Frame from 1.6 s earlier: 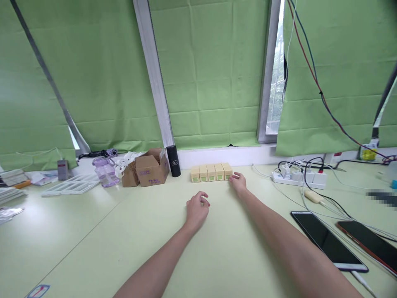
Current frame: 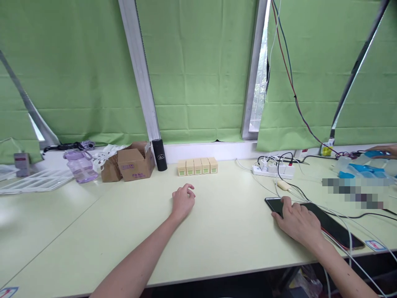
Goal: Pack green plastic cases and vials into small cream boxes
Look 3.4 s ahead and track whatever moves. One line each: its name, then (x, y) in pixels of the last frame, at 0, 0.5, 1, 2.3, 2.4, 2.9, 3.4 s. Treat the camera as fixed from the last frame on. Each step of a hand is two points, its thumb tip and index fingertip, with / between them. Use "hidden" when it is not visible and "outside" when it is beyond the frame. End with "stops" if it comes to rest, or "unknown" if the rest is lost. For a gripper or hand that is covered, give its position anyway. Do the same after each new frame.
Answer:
right hand: (276, 211)/(284, 203) (283, 209)/(288, 202) (295, 215)/(287, 211) (302, 223)/(289, 224) (302, 222)/(290, 224) (314, 218)/(300, 218) (306, 211)/(294, 206)

